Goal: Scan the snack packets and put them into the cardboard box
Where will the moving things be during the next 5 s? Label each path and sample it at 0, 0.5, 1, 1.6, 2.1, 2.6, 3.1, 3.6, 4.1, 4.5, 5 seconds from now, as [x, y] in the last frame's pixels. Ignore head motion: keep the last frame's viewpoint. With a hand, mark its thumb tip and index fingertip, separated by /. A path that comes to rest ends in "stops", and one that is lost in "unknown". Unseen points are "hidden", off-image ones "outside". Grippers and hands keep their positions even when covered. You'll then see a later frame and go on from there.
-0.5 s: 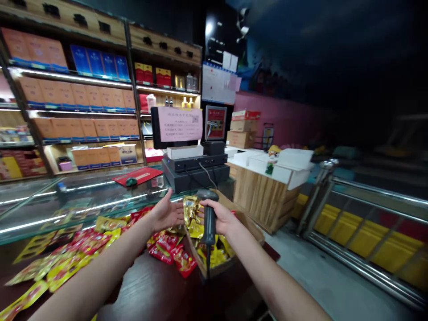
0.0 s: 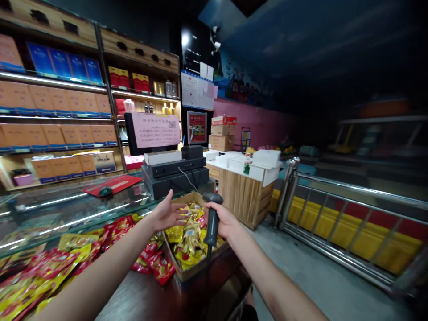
black handheld barcode scanner: [213, 210] [128, 243] [90, 279] [137, 254] [152, 277] [144, 287] [154, 268] [191, 235] [233, 215] [196, 225] [134, 263]
yellow snack packet: [49, 308] [49, 308] [49, 308] [101, 271] [132, 247] [133, 245] [133, 250] [169, 236] [211, 237] hidden hidden
left hand: [173, 190]/[190, 205] [48, 240]/[77, 249] [4, 285]/[43, 291] [103, 271]/[111, 262] [132, 244]/[133, 242] [133, 241]/[135, 240] [133, 245]/[135, 246] [156, 215]/[167, 227] [191, 199]/[198, 211] [146, 214]/[158, 224] outside/[19, 287]
right hand: [204, 205]/[208, 207] [115, 241]/[119, 243] [77, 280]/[80, 283] [126, 252]/[122, 252] [138, 286]/[142, 292] [131, 301]/[134, 304] [141, 279]/[144, 267] [183, 235]/[183, 231] [224, 213]/[226, 214] [188, 226]/[186, 224] unknown

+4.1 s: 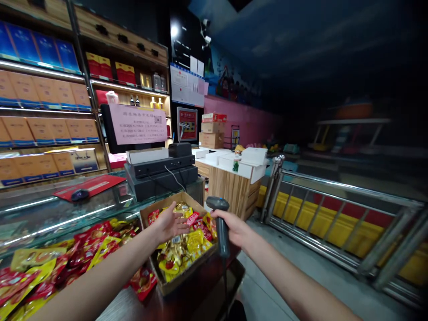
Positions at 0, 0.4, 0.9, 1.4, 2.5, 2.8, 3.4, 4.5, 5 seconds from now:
black handheld barcode scanner: [220, 217] [179, 231] [103, 282] outside [122, 266] [107, 271] [100, 281] [176, 208] [152, 228]
yellow snack packet: hidden hidden outside outside [100, 260] [100, 261] [105, 261] [157, 219] [160, 233]
left hand: [176, 201]/[185, 213] [122, 221]/[138, 231] outside outside [93, 261]/[96, 253] [87, 263]/[93, 254] [96, 264]/[102, 252] [130, 191]/[152, 205] [122, 201]/[141, 210]
right hand: [211, 215]/[213, 216] [170, 233]/[169, 230] unknown

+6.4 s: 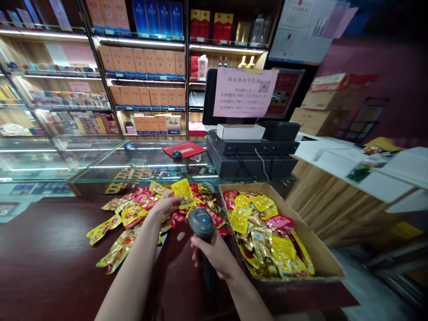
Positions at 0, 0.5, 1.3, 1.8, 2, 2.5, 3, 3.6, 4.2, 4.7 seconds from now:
black handheld barcode scanner: [203, 235] [202, 233] [199, 226] [240, 224] [271, 219] [320, 220] [225, 233] [169, 231] [199, 234] [201, 234]
yellow snack packet: [183, 192] [188, 191] [188, 192] [213, 213] [235, 210] [269, 205] [270, 214] stops
yellow snack packet: hidden hidden hidden hidden hidden hidden [153, 234] [153, 234] [179, 225] [188, 196]
left hand: [185, 198]/[178, 195] [189, 195]/[185, 191] [188, 195]/[187, 191] [202, 191]/[213, 208] [224, 183]/[241, 207] [251, 176]/[264, 197] [154, 194]/[170, 203] [129, 222]/[143, 222] [180, 224]/[179, 217] [188, 196]/[182, 192]
right hand: [190, 237]/[193, 242] [190, 234]/[194, 241] [187, 229]/[190, 233] [229, 217]/[226, 215] [259, 214]/[256, 211] [305, 213]/[300, 209] [208, 235]/[202, 225] [160, 233]/[160, 229] [188, 235]/[188, 231] [189, 238]/[194, 239]

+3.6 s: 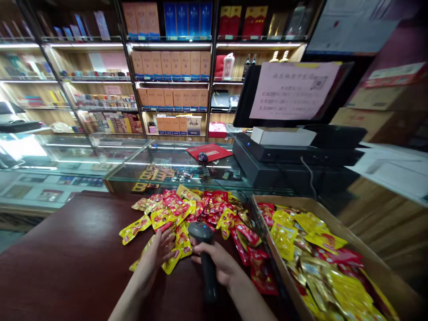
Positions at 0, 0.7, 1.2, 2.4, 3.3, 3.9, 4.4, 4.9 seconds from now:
black handheld barcode scanner: [204, 247] [243, 258] [246, 259] [261, 245] [364, 225] [277, 230] [225, 257] [223, 259]
yellow snack packet: [183, 241] [210, 238] [218, 206] hidden [293, 216] [290, 221] stops
left hand: [161, 229]/[172, 229] [217, 241]/[213, 231] [223, 208]/[214, 202] unknown
right hand: [195, 248]/[194, 242] [231, 259]/[228, 251] [232, 262]/[235, 263] [250, 243]/[249, 239] [351, 215]/[347, 215] [270, 223]/[263, 219] [218, 254]/[216, 249] [216, 254]/[215, 249]

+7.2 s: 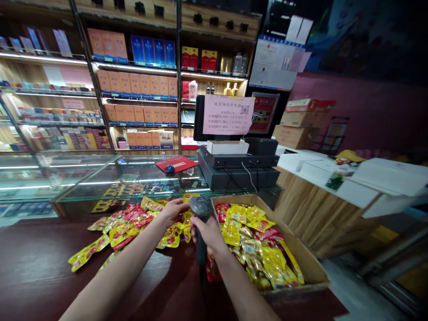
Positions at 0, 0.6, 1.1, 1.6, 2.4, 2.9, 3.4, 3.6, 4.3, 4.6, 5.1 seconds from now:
black handheld barcode scanner: [201, 218] [261, 204] [249, 209] [193, 237] [187, 238] [190, 243] [189, 245] [189, 244] [206, 238] [234, 233] [310, 238]
yellow snack packet: [190, 205] [237, 207] [231, 231] [231, 231] [231, 231] [231, 231] [231, 231] [231, 231] [231, 231] hidden hidden
yellow snack packet: [171, 236] [171, 236] [171, 236] [171, 236] [170, 235] [175, 232] [175, 233] [176, 232] [184, 241] [204, 234] [263, 237]
left hand: [193, 204]/[192, 201] [227, 180]/[241, 196] [212, 183]/[221, 196] [161, 217]/[172, 225] [179, 231]/[175, 225] [177, 232]/[175, 227] [180, 233]/[177, 228] [180, 233]/[178, 227] [171, 220]/[185, 235] [188, 200]/[208, 225] [246, 191]/[261, 217]
right hand: [191, 218]/[192, 223] [251, 198]/[251, 199] [240, 206]/[239, 204] [184, 237]/[185, 236] [179, 236]/[180, 232] [179, 243]/[181, 247] [179, 246]/[181, 254] [179, 247]/[181, 253] [197, 236]/[197, 233] [225, 230]/[223, 226] [297, 230]/[295, 228]

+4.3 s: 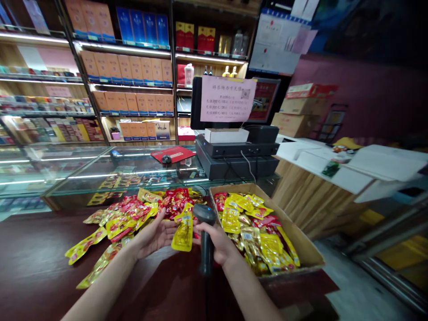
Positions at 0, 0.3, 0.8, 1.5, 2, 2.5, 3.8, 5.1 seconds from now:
black handheld barcode scanner: [205, 227] [234, 222] [310, 224] [230, 220] [183, 227] [177, 232] [199, 242] [233, 216]
yellow snack packet: [183, 230] [203, 223] [261, 224] [259, 228] stops
pale yellow snack packet: hidden hidden hidden [162, 230] [162, 230] [162, 230] [180, 209] [208, 212]
left hand: [168, 211]/[183, 225] [185, 190]/[207, 215] [246, 180]/[260, 205] [170, 189]/[191, 205] [117, 213]/[146, 221] [149, 227]/[157, 225] [178, 206]/[179, 205] [198, 188]/[210, 204]
right hand: [196, 226]/[196, 223] [224, 219]/[223, 215] [297, 217]/[295, 215] [223, 217]/[216, 211] [176, 225]/[174, 222] [170, 230]/[169, 227] [188, 244]/[190, 242] [223, 213]/[223, 208]

